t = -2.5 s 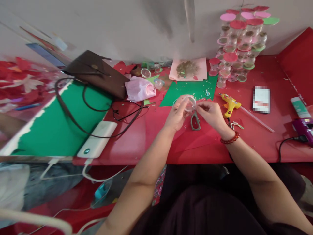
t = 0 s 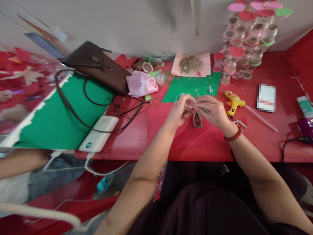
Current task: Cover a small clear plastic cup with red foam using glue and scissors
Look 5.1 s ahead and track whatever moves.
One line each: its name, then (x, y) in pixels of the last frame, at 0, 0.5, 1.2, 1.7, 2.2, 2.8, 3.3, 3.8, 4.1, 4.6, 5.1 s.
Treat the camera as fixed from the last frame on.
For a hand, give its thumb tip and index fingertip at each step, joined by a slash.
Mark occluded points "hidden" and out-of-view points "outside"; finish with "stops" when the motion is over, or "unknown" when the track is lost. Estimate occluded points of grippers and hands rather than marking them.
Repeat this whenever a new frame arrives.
left hand: (189, 92)/(191, 102) (192, 95)/(193, 105) (188, 101)/(190, 101) (188, 97)/(191, 102) (191, 91)/(192, 104) (192, 95)/(191, 105) (193, 94)/(191, 105) (193, 97)/(190, 106) (190, 94)/(190, 103) (192, 97)/(191, 104) (191, 99)/(190, 104)
right hand: (196, 108)/(191, 108) (197, 109)/(192, 111) (205, 97)/(203, 100) (205, 103)/(201, 107) (195, 111)/(189, 112) (194, 113)/(189, 116) (194, 112)/(189, 115) (193, 112)/(190, 116) (195, 111)/(188, 111) stops

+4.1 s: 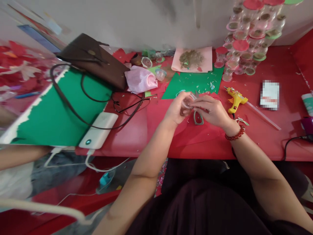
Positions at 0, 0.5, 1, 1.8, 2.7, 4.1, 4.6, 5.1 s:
small clear plastic cup: (188, 102) (190, 103) (189, 103) (190, 102) (189, 98) (191, 101) (189, 96) (179, 92)
gray-handled scissors: (198, 113) (198, 113) (198, 113) (198, 113) (198, 113) (198, 113) (198, 113) (199, 107)
left hand: (191, 91)/(190, 100) (193, 94)/(192, 101) (192, 96)/(191, 101) (193, 96)/(190, 100) (189, 88)/(190, 92) (192, 85)/(191, 100) (190, 85)/(190, 87) (183, 94)/(180, 87)
right hand: (196, 108)/(188, 108) (195, 110)/(190, 113) (195, 108)/(190, 111) (195, 106)/(190, 108) (198, 102)/(195, 103) (196, 106)/(192, 108) (197, 102)/(204, 110) (202, 114)/(207, 105)

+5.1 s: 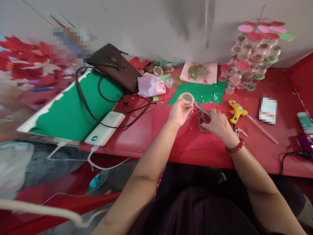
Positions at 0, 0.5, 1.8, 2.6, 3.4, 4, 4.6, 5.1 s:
small clear plastic cup: (186, 101) (185, 99) (185, 98) (183, 97) (185, 101) (189, 105) (200, 107) (202, 109)
gray-handled scissors: (203, 115) (204, 108) (200, 110) (202, 109) (206, 107) (202, 115) (202, 120) (202, 120)
left hand: (189, 102)/(188, 96) (191, 101)/(186, 94) (191, 104)/(183, 86) (188, 104)/(184, 92) (194, 105)/(186, 99) (187, 88)/(190, 101) (195, 93)/(203, 102) (200, 105)/(198, 106)
right hand: (205, 122)/(210, 114) (199, 118)/(203, 105) (202, 117)/(202, 105) (203, 117)/(202, 106) (206, 114)/(210, 104) (202, 120)/(207, 115) (202, 108)/(205, 114) (204, 110)/(208, 116)

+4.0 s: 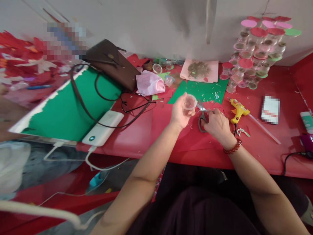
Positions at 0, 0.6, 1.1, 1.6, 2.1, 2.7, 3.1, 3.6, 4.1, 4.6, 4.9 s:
small clear plastic cup: (189, 104) (201, 106) (203, 108) (201, 110) (201, 111) (204, 110) (204, 109) (205, 107) (203, 109) (208, 105) (208, 105)
left hand: (188, 87)/(191, 100) (196, 92)/(204, 102) (201, 104)/(199, 105) (197, 100)/(197, 108) (201, 108)/(198, 114) (202, 106)/(200, 108) (198, 109)/(198, 111) (200, 101)/(200, 105) (196, 105)/(198, 107) (189, 96)/(189, 104) (192, 104)/(196, 103)
right hand: (203, 119)/(208, 114) (203, 107)/(206, 113) (205, 109)/(209, 116) (205, 109)/(208, 115) (203, 113)/(207, 118) (205, 107)/(210, 112) (198, 115)/(200, 106) (203, 111)/(204, 102) (200, 116)/(201, 104) (206, 110)/(207, 100) (206, 110)/(207, 99)

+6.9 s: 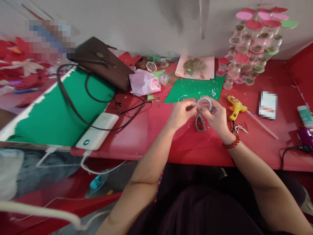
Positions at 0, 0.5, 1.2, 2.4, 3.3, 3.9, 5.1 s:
left hand: (197, 108)/(197, 113) (201, 104)/(196, 111) (193, 97)/(188, 107) (196, 106)/(192, 109) (195, 110)/(195, 107) (194, 97)/(192, 101) (200, 106)/(198, 106)
right hand: (200, 108)/(199, 101) (202, 106)/(201, 98) (201, 108)/(200, 99) (197, 115)/(196, 103) (196, 114)/(197, 103) (202, 110)/(205, 97) (203, 104)/(199, 104)

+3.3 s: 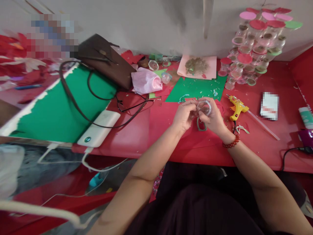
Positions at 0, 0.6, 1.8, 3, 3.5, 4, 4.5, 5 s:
left hand: (197, 109)/(197, 106) (196, 96)/(194, 100) (201, 105)/(200, 105) (202, 106)/(204, 103) (202, 110)/(207, 102) (209, 105)/(202, 110) (203, 102)/(199, 111) (196, 99)/(193, 102)
right hand: (198, 113)/(199, 102) (204, 110)/(208, 97) (205, 103)/(201, 103) (207, 101)/(204, 99) (209, 99)/(206, 99) (207, 100)/(206, 101) (205, 100)/(204, 103) (217, 92)/(207, 106)

